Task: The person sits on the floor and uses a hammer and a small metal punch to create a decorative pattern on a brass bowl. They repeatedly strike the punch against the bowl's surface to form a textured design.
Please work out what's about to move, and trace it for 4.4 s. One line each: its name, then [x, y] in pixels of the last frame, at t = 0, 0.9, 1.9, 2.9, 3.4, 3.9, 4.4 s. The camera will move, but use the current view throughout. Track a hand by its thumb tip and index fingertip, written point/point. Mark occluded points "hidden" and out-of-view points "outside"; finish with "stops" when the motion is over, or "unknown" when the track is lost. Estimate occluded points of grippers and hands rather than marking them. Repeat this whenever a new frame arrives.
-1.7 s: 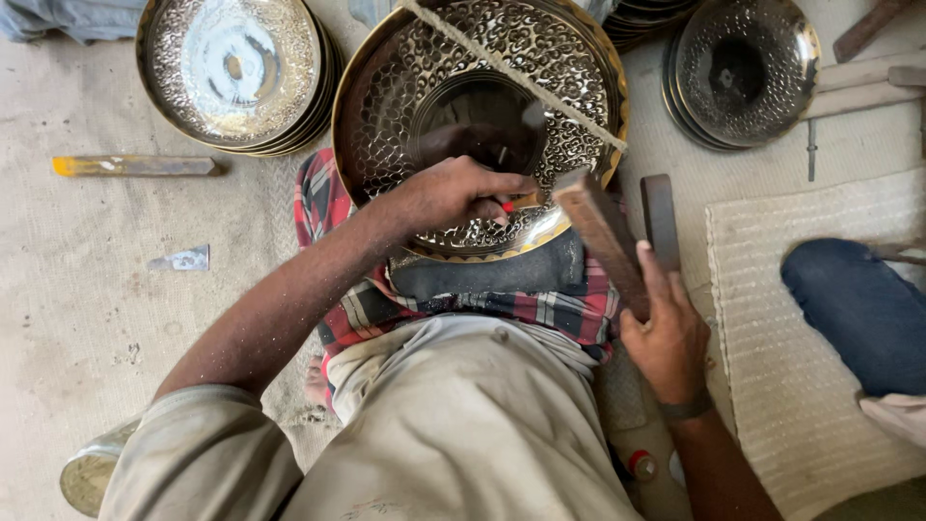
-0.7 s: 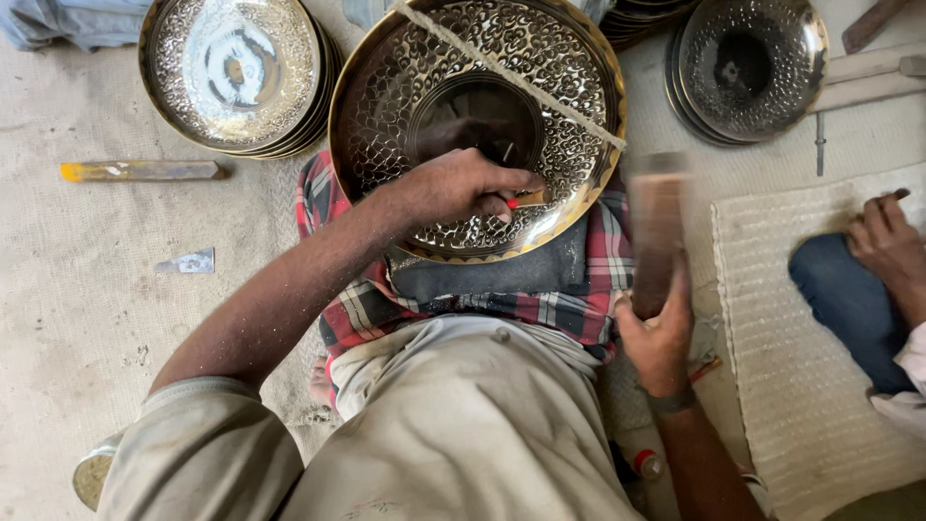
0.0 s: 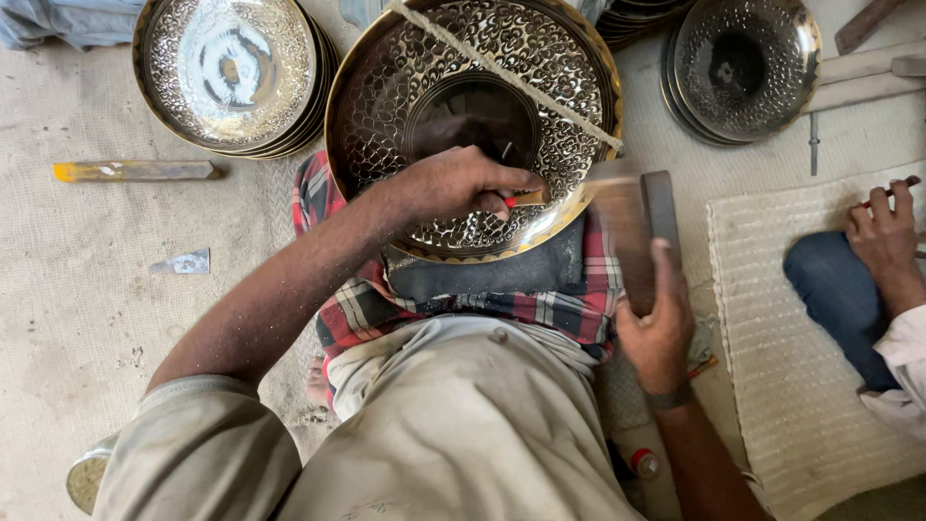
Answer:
wooden bar mallet: [634, 253] [619, 249] [614, 243] [605, 184] [591, 190] [563, 182] [560, 167]
small punch with red band: [521, 200] [526, 198] [525, 196] [454, 210] [449, 215] [458, 205] [459, 201]
left hand: [510, 211]/[547, 183] [518, 219]/[557, 176] [521, 215]/[554, 176] [473, 216]/[450, 195] [474, 215]/[455, 187] [470, 214]/[456, 183] [471, 213]/[455, 179]
right hand: [626, 295]/[668, 245] [626, 294]/[660, 235] [631, 285]/[676, 233] [594, 247]/[614, 182] [609, 210]/[579, 148] [616, 202]/[577, 156] [618, 212]/[591, 150]

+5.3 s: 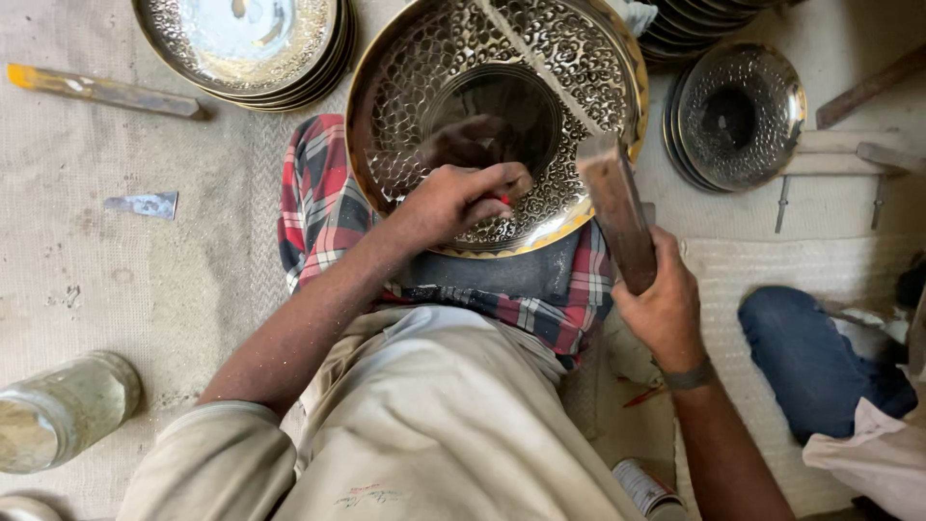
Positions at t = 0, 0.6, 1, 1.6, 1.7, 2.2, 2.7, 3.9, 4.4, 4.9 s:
wooden bar mallet: [625, 229] [644, 225] [662, 226] [625, 250] [660, 225] [626, 251] [688, 210] [625, 242] [628, 218] [603, 167]
small punch with red band: [506, 195] [522, 194] [520, 193] [520, 198] [520, 196] [520, 204] [511, 201] [511, 208] [473, 192] [465, 202]
left hand: [510, 215]/[523, 173] [518, 216]/[537, 172] [519, 214]/[538, 171] [515, 216]/[540, 174] [515, 216]/[540, 173] [517, 215]/[535, 173] [513, 224]/[525, 180] [508, 223]/[528, 181] [489, 200]/[486, 166] [480, 213]/[464, 184]
right hand: [619, 275]/[647, 221] [637, 275]/[670, 215] [639, 279]/[672, 223] [632, 278]/[664, 225] [633, 279]/[663, 222] [636, 280]/[662, 237] [627, 257]/[661, 203] [640, 276]/[665, 216] [618, 273]/[647, 209] [596, 230]/[599, 155]

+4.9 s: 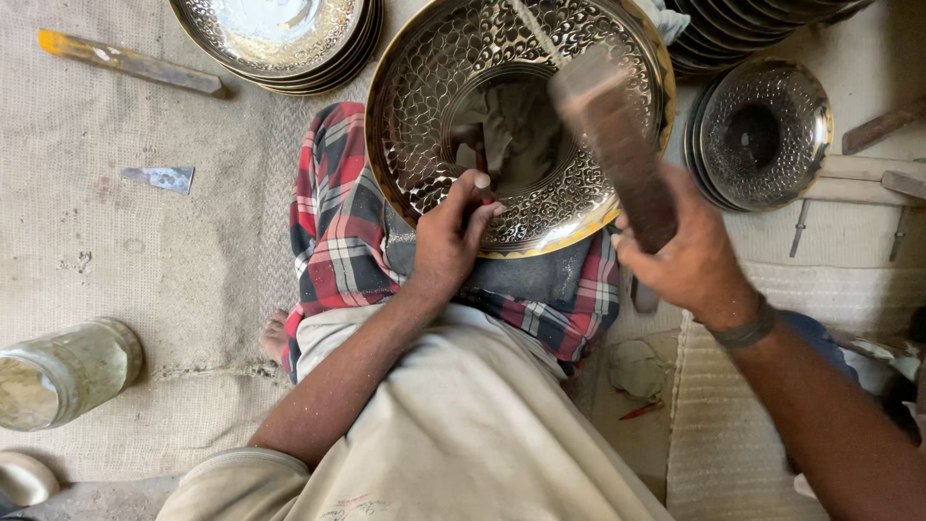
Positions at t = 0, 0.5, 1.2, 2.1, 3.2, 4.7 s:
wooden bar mallet: [631, 171] [616, 196] [636, 206] [616, 180] [650, 219] [632, 300]
small punch with red band: [482, 195] [480, 195] [482, 200] [486, 198] [490, 202] [553, 229]
left hand: [496, 207]/[482, 177] [493, 205]/[484, 170] [494, 206]/[487, 169] [499, 209]/[487, 178] [503, 211]/[492, 171] [531, 237]/[577, 214]
right hand: [617, 235]/[628, 158] [650, 229]/[647, 158] [656, 223]/[649, 165] [650, 218]/[633, 159] [662, 236]/[654, 167] [617, 337]/[654, 303]

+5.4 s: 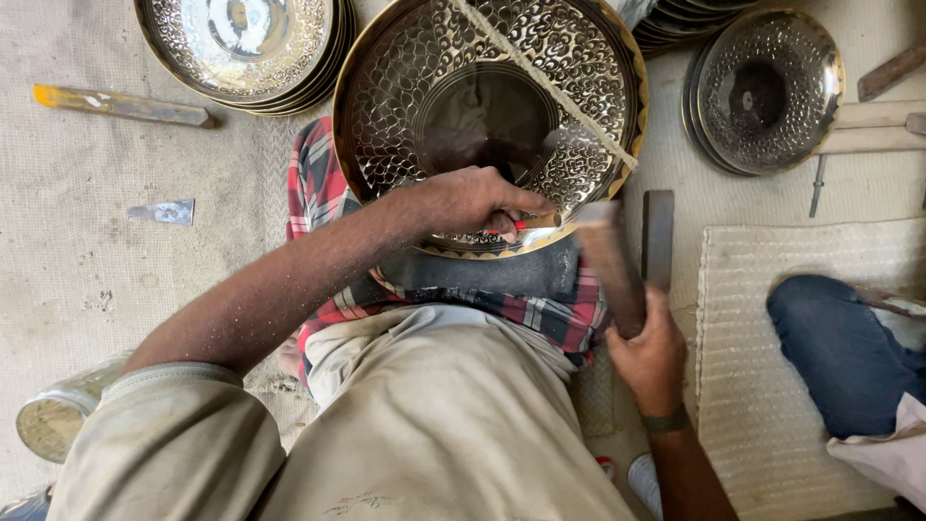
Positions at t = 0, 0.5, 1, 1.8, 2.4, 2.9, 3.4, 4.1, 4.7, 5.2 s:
wooden bar mallet: [618, 282] [692, 289] [651, 279] [625, 240] [649, 229] [624, 246] [614, 254] [649, 165] [629, 225] [727, 162]
small punch with red band: [530, 224] [529, 226] [518, 191] [516, 204] [518, 202] [520, 208] [514, 199] [500, 192] stops
left hand: [511, 224]/[553, 209] [512, 243]/[552, 213] [508, 214]/[530, 169] [510, 224]/[531, 175] [508, 223]/[531, 176] [508, 226]/[532, 179] [511, 216]/[534, 178] [500, 214]/[502, 167] stops
right hand: [612, 321]/[646, 286] [611, 326]/[640, 302] [607, 323]/[641, 290] [643, 282]/[668, 218] [640, 279]/[669, 219] [649, 293]/[669, 233] [611, 306]/[641, 253] [653, 244]/[663, 168] [648, 256]/[654, 190] [651, 236]/[688, 172]

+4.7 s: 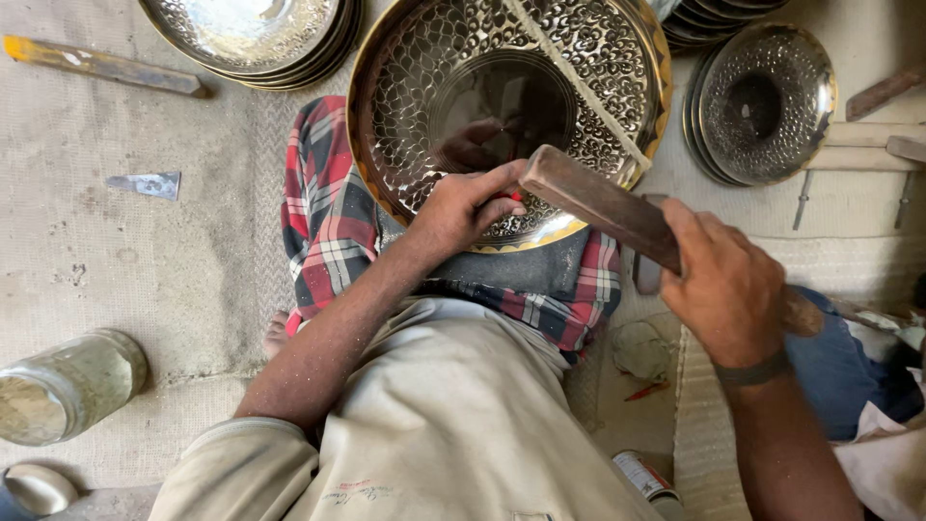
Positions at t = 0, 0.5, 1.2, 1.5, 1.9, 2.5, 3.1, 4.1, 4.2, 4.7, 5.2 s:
wooden bar mallet: [644, 229] [749, 174] [610, 225] [612, 204] [641, 206] [642, 214] [605, 197] [613, 163] [609, 200] [616, 214] [713, 146]
small punch with red band: [518, 194] [517, 189] [502, 177] [506, 179] [507, 178] [504, 180] [462, 184] [476, 187] [478, 191] [478, 194] [474, 182]
left hand: [522, 212]/[527, 161] [518, 215]/[523, 164] [500, 200]/[516, 152] [504, 201]/[522, 154] [502, 201]/[524, 155] [498, 201]/[524, 159] [475, 194]/[458, 160] [483, 205]/[477, 165] stops
right hand: [659, 260]/[672, 196] [667, 241]/[709, 181] [612, 269]/[641, 219] [623, 250]/[650, 197] [622, 253]/[653, 205] [625, 269]/[647, 216] [606, 254]/[631, 194] [637, 236]/[638, 161] [633, 236]/[640, 160] [631, 247]/[633, 171] [630, 226]/[668, 155]

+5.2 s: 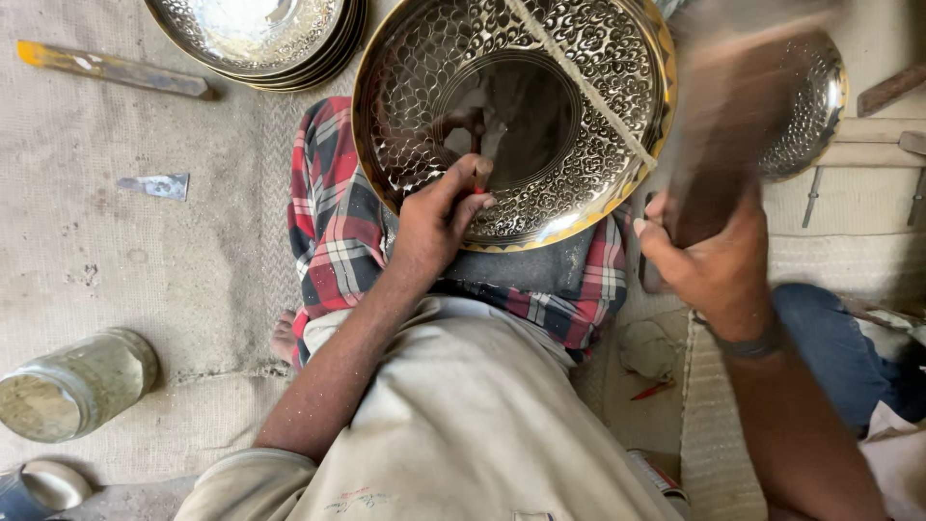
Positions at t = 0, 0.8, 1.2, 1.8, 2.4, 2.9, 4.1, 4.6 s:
wooden bar mallet: [719, 145] [638, 313] [672, 303] [641, 297] [593, 286] [690, 145] [648, 225] [636, 208]
small punch with red band: [479, 184] [531, 227] [535, 229] [534, 228] [529, 229] [466, 165] [538, 163] [535, 160]
large patterned brass bowl: [512, 110] [512, 110] [512, 110] [512, 110] [512, 110] [528, 123] [518, 87] [518, 87]
left hand: [487, 204]/[479, 167] [512, 239]/[559, 218] [519, 241]/[561, 219] [519, 236]/[561, 219] [517, 229]/[561, 215] [480, 182]/[477, 132] [534, 188]/[552, 137] [530, 185]/[548, 139]
right hand: [635, 227]/[674, 154] [592, 329]/[630, 312] [601, 322]/[633, 303] [594, 328]/[628, 294] [591, 321]/[626, 291] [632, 190]/[683, 160] [658, 263]/[678, 204] [645, 257]/[677, 199]

